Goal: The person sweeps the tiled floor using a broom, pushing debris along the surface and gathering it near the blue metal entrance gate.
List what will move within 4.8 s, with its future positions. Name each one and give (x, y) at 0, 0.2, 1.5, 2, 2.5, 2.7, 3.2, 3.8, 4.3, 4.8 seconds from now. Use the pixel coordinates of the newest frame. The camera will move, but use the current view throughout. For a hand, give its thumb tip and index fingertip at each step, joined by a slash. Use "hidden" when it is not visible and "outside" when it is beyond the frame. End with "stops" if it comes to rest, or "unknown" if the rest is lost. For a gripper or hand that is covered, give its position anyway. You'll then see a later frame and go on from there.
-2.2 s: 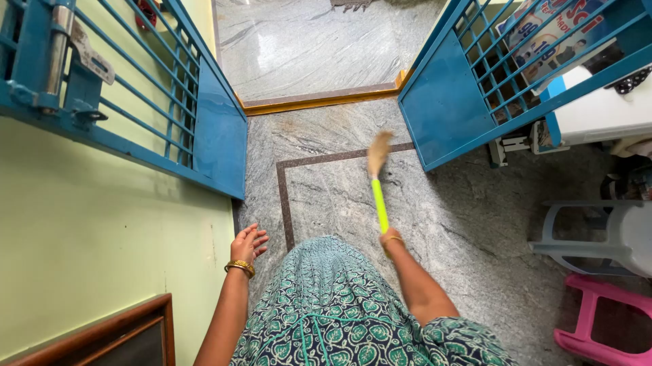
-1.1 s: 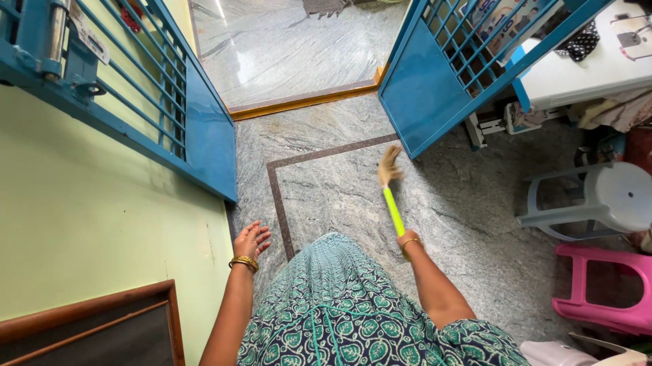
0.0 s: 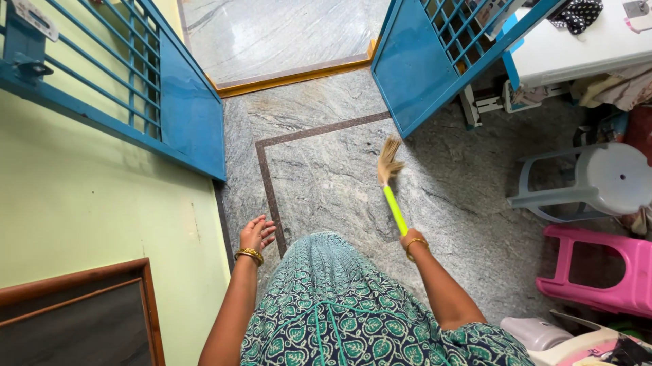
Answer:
grass broom with lime-green handle: (389, 194) (358, 196) (350, 216) (367, 200) (360, 221) (342, 226) (437, 226) (316, 198) (380, 174) (315, 177)
left hand: (263, 217)/(265, 213) (266, 217)/(267, 213) (287, 222)/(287, 216) (278, 233)/(278, 227) (297, 218)/(298, 213) (320, 207)/(321, 201) (305, 217)/(305, 212) (259, 220)/(261, 214) (254, 213)/(257, 208) (251, 205)/(255, 200)
right hand: (395, 235)/(404, 234) (378, 241)/(383, 240) (370, 252)/(375, 249) (405, 248)/(413, 246) (388, 264)/(396, 260) (384, 264)/(393, 257) (432, 266)/(438, 268) (351, 233)/(358, 228) (391, 225)/(400, 226) (338, 223)/(346, 220)

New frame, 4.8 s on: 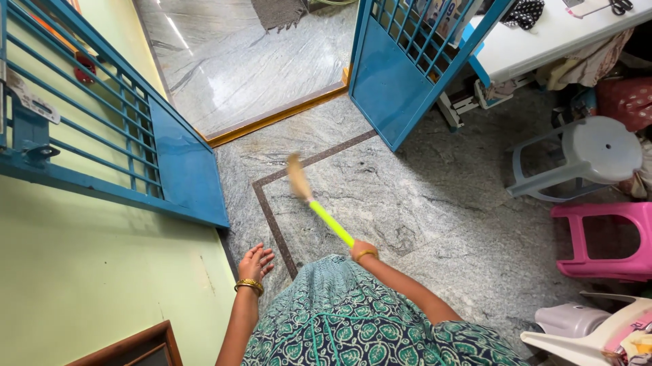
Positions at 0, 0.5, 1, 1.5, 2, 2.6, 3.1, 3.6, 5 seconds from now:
grass broom with lime-green handle: (317, 207) (350, 179) (369, 167) (317, 101) (270, 159) (370, 161) (283, 206) (290, 203) (295, 220)
left hand: (260, 245)/(263, 240) (262, 233)/(264, 229) (264, 214)/(266, 211) (260, 233)/(261, 232) (266, 227)/(266, 225) (274, 230)/(274, 227) (281, 236)/(283, 231) (315, 238)/(317, 239) (311, 264)/(309, 265)
right hand: (348, 248)/(355, 244) (380, 225)/(390, 224) (365, 201)/(371, 202) (325, 138)/(332, 137) (315, 169)/(319, 166) (382, 189)/(389, 188) (324, 227)/(336, 224) (329, 247)/(329, 252) (394, 252)/(397, 258)

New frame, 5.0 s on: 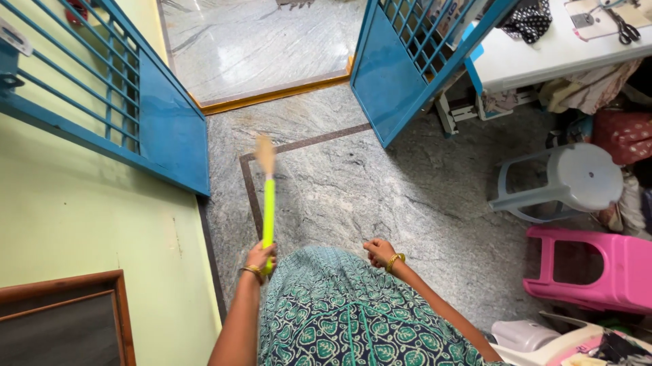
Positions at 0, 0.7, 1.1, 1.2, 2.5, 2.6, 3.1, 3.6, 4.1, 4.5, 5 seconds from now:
grass broom with lime-green handle: (269, 195) (318, 215) (258, 234) (270, 228) (244, 263) (270, 268) (373, 327) (259, 296) (345, 316) outside (317, 319)
left hand: (278, 240)/(276, 241) (305, 252)/(304, 253) (276, 267)/(275, 267) (284, 268)/(283, 267) (252, 311)/(251, 309) (265, 320)/(265, 316) (345, 346)/(347, 345) (256, 336)/(257, 336) outside/(327, 363) outside (301, 362)/outside
right hand: (361, 240)/(363, 246) (391, 252)/(392, 256) (381, 255)/(382, 259) (380, 256)/(382, 260) (367, 295)/(369, 298) (372, 306)/(375, 308) (397, 355)/(400, 358) (397, 363)/(398, 365) (423, 358)/(424, 359) (448, 365)/outside outside

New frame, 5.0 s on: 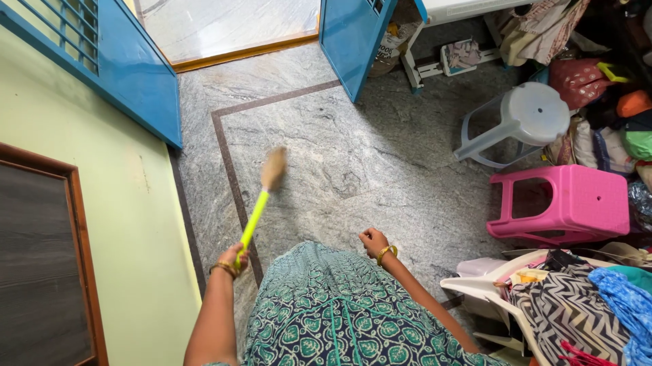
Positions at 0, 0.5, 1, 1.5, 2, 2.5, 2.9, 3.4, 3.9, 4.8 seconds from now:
grass broom with lime-green handle: (260, 203) (270, 179) (348, 235) (266, 184) (317, 176) (412, 241) (384, 223) (360, 174) (438, 231) (333, 169)
left hand: (245, 238)/(248, 243) (270, 223)/(267, 224) (321, 248)/(322, 253) (263, 216)/(263, 221) (313, 212)/(310, 214) (346, 222)/(350, 217) (295, 201)/(297, 201) (291, 214)/(293, 214) (293, 213)/(295, 214) (280, 212)/(283, 213)
right hand: (357, 232)/(360, 235) (360, 235)/(363, 239) (355, 234)/(359, 237) (356, 227)/(359, 231) (344, 217)/(345, 224) (386, 235)/(382, 240) (353, 243)/(354, 245) (371, 222)/(375, 222) (415, 238)/(416, 240) (362, 220)/(369, 214)

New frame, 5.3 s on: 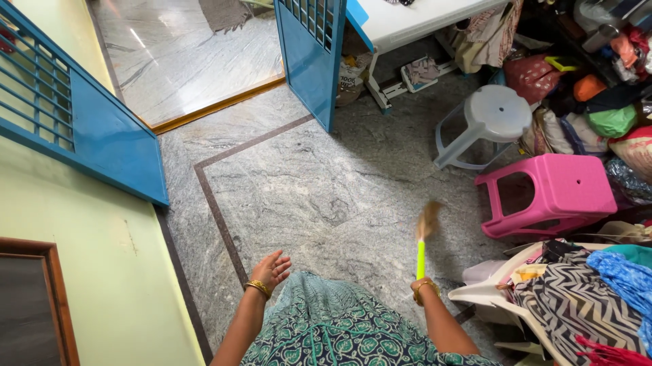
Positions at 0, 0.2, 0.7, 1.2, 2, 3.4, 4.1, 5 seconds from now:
grass broom with lime-green handle: (421, 249) (404, 251) (304, 235) (409, 246) (278, 283) (313, 288) (396, 342) (471, 346)
left hand: (278, 251)/(281, 251) (275, 253)/(278, 253) (266, 259)/(269, 258) (272, 267)/(275, 266) (239, 330)/(244, 326) (267, 329)/(271, 325) (290, 344)/(292, 338) outside
right hand: (412, 284)/(414, 285) (397, 290)/(401, 291) (342, 275)/(346, 272) (412, 296)/(418, 293) (318, 328)/(323, 320) (352, 347)/(360, 342) outside outside

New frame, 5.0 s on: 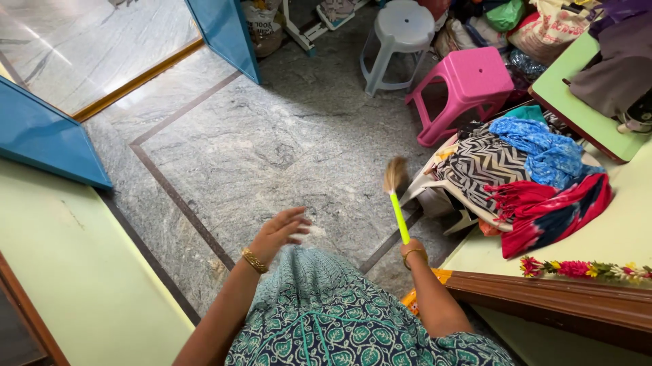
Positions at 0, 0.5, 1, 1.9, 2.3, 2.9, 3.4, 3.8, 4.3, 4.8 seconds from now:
grass broom with lime-green handle: (395, 203) (319, 207) (393, 207) (318, 187) (357, 214) (280, 181) (395, 189) (323, 176) (335, 158) (398, 170)
right hand: (400, 243)/(404, 241) (352, 252)/(360, 251) (386, 248)/(393, 248) (331, 243)/(340, 245) (348, 244)/(357, 248) (311, 223)/(321, 222) (392, 216)/(399, 221) (344, 213)/(346, 216) (373, 205)/(378, 204) (396, 192)/(401, 193)

